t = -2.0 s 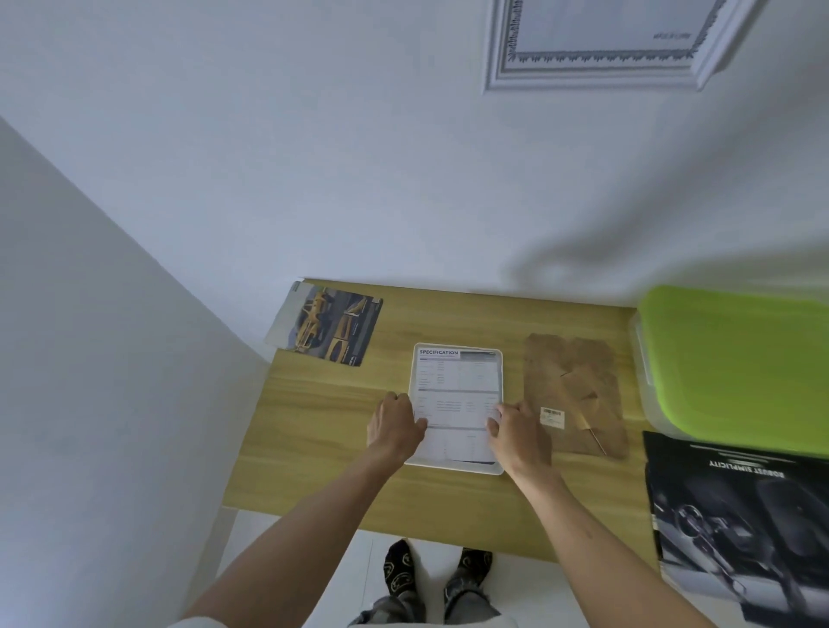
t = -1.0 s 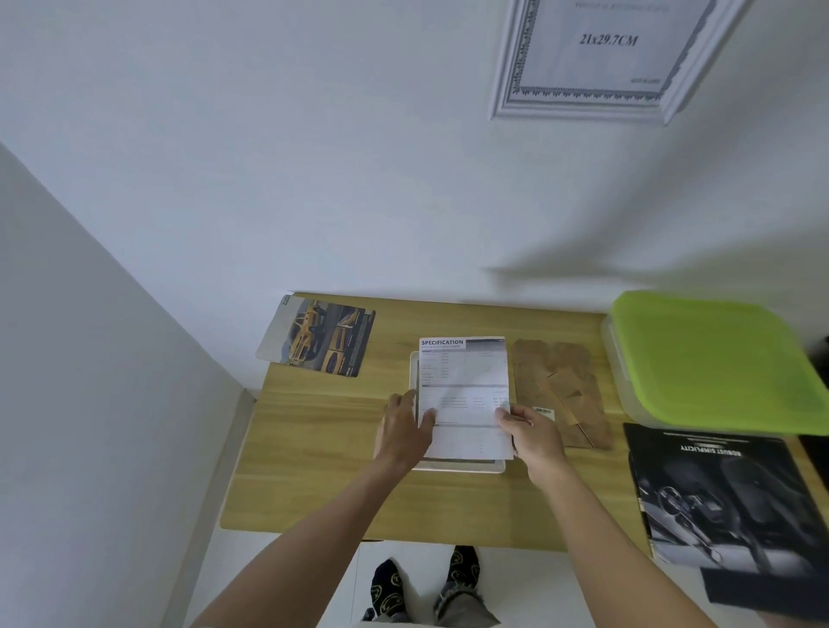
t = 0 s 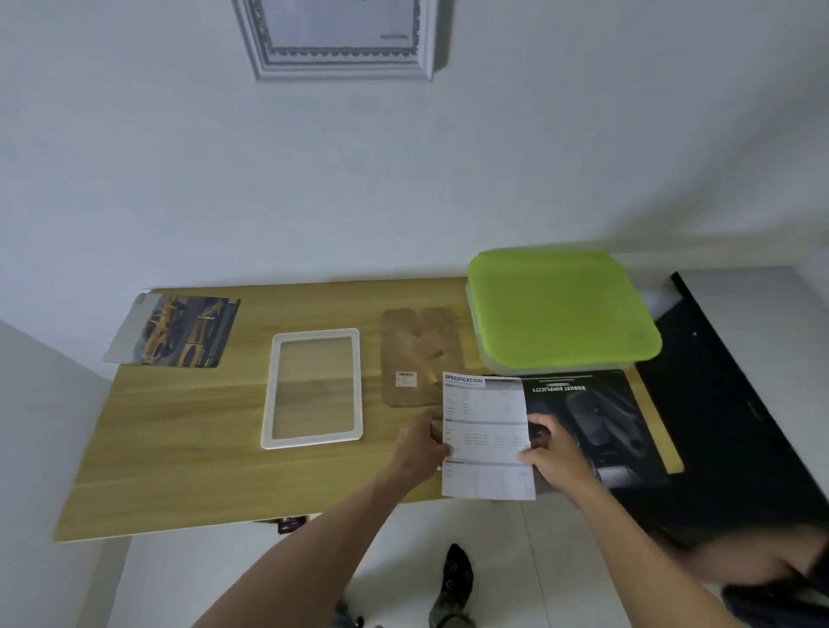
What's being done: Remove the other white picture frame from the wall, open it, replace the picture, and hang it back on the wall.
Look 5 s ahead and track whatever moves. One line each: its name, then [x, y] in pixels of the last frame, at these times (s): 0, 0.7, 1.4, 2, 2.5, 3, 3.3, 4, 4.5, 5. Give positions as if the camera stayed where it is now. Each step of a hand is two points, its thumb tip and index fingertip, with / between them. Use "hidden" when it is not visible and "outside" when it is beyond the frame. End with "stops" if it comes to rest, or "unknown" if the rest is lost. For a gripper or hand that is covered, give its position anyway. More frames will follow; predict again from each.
white specification sheet: [487, 435] [517, 431] [546, 422] stops
yellow truck picture: [174, 330] [174, 330] [174, 330] [174, 330] [177, 328] [183, 337] [171, 330] [211, 300] [305, 299] [310, 350]
left hand: [444, 453]/[447, 421] [513, 449]/[500, 425] [452, 409]/[439, 394] [229, 352]/[222, 346] [167, 354]/[152, 323] [166, 376]/[164, 355] [164, 351]/[168, 359] [146, 279]/[133, 266] [257, 314]/[251, 304] [266, 360]/[262, 344]
right hand: [523, 464]/[523, 424] [566, 442]/[563, 412] [491, 404]/[491, 384] [277, 344]/[283, 326] [184, 355]/[194, 327] [200, 355]/[206, 344] [192, 360]/[188, 341] [254, 292]/[237, 282] [334, 313]/[335, 298] [340, 361]/[349, 332]

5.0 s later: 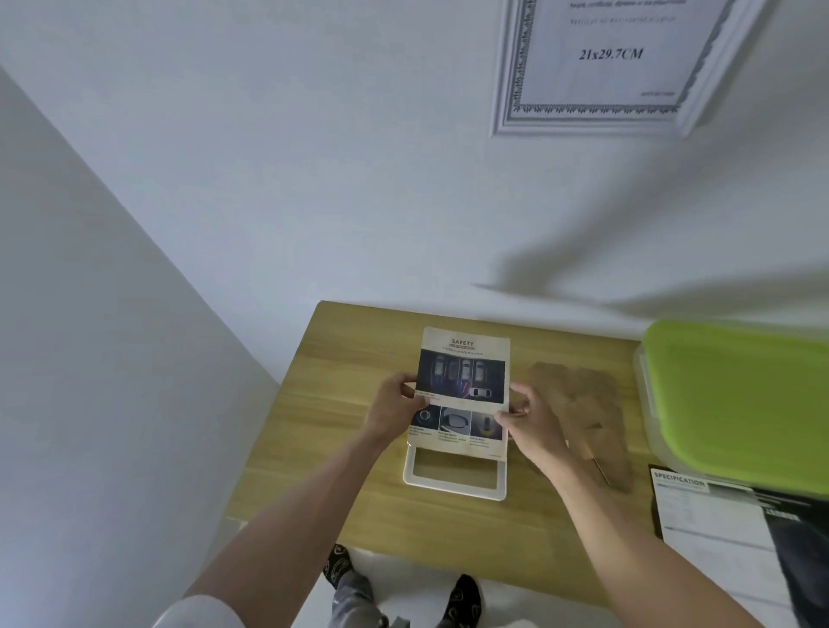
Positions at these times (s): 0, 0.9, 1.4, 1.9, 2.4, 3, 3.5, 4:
yellow truck picture: [461, 394] [458, 431] [458, 431] [459, 430] [456, 423] [456, 423] [456, 423] hidden
brown frame backing board: [580, 422] [580, 422] [580, 422] [580, 422] [573, 422] [574, 419] [480, 406] [460, 427]
left hand: [424, 399]/[421, 380] [422, 440]/[419, 418] [423, 435]/[421, 415] [419, 432]/[420, 406] [510, 425]/[507, 396] [546, 416]/[546, 402] [436, 431]/[446, 395] [412, 450]/[421, 411]
right hand: [496, 416]/[508, 386] [481, 452]/[504, 415] [482, 451]/[502, 413] [484, 452]/[503, 414] [599, 440]/[623, 419] [601, 447]/[609, 443] [515, 446]/[528, 411] [493, 468]/[508, 435]

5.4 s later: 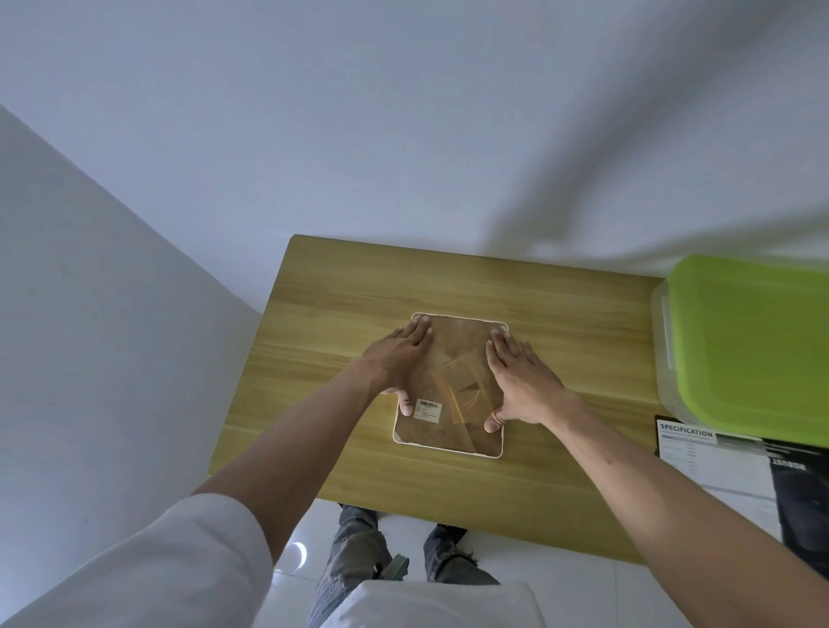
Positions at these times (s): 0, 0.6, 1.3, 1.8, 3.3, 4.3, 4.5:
small white picture frame: [452, 385] [454, 386] [467, 371] [446, 341] outside hidden hidden
brown frame backing board: [452, 385] [454, 385] [467, 372] [447, 372] hidden hidden hidden
left hand: [412, 414]/[428, 319] [408, 416]/[404, 327] [428, 377]/[417, 351] [426, 355]/[436, 364] unknown
right hand: [482, 427]/[491, 335] [485, 429]/[516, 348] [510, 388]/[517, 374] [432, 290]/[470, 278] unknown

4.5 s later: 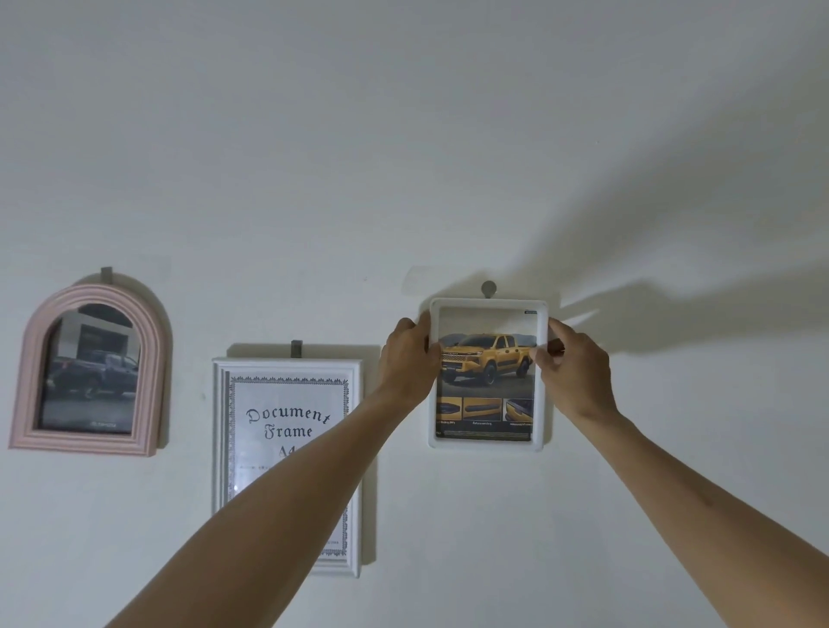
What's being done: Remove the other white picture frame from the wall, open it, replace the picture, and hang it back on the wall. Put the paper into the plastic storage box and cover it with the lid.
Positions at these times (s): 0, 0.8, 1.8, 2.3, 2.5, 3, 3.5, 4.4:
left hand: [435, 338]/[433, 320] [440, 360]/[421, 328] outside outside outside outside outside outside
right hand: [539, 350]/[536, 339] [532, 370]/[553, 346] outside outside outside outside outside outside

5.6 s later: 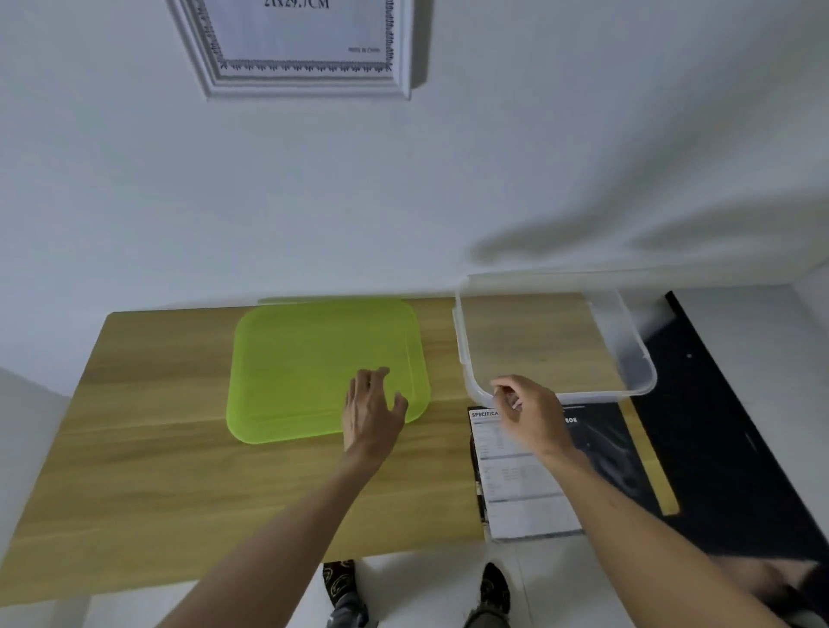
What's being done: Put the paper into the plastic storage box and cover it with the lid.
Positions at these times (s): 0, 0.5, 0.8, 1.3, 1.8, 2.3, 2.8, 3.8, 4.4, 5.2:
white specification sheet: [521, 477] [521, 477] [527, 470] [528, 474] [524, 491] [530, 480] [540, 362] [510, 359] stops
black car brochure: [601, 453] [601, 453] [608, 472] [611, 478] [605, 484] [624, 484] [627, 369] [567, 347] stops
left hand: [398, 399]/[386, 375] [517, 476]/[473, 467] [508, 493]/[480, 477] [517, 487]/[499, 476] [509, 538]/[503, 510] [513, 531]/[493, 494] [520, 392]/[504, 360] [497, 370]/[485, 329] [395, 340]/[387, 317] [260, 400]/[224, 388]
right hand: [499, 395]/[493, 388] [625, 457]/[642, 445] [616, 472]/[644, 443] [620, 480]/[640, 443] [625, 477]/[643, 460] [676, 483]/[673, 457] [678, 379]/[683, 355] [605, 356]/[606, 350] [485, 300]/[484, 296] [407, 379]/[418, 364]

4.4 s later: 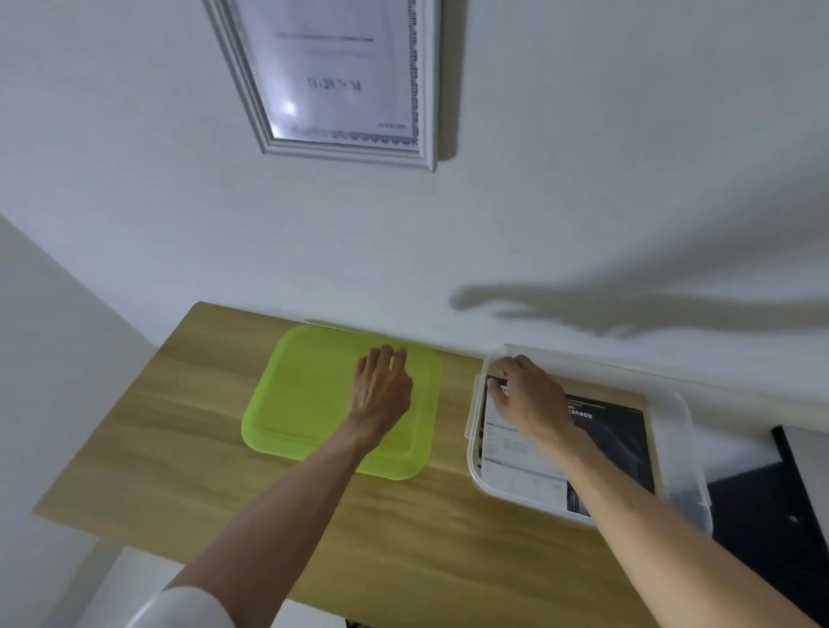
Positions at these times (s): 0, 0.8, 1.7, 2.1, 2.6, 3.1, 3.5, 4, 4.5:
green plastic lid: [341, 399] [339, 405] [511, 423] [589, 444] [587, 442] [585, 441] [581, 440] [585, 436] [589, 441]
left hand: [395, 391]/[395, 366] [267, 410]/[247, 389] [428, 413]/[398, 395] [512, 424]/[474, 405] [509, 426]/[486, 421] [501, 429]/[481, 426] [506, 425]/[481, 377] [528, 424]/[500, 383] [532, 421]/[498, 382]
right hand: [493, 378]/[498, 372] [400, 434]/[420, 421] [604, 461]/[628, 430] [694, 484]/[703, 461] [684, 481]/[695, 469] [683, 483]/[702, 485] [659, 467]/[676, 416] [621, 437]/[636, 407] [629, 444]/[646, 407]

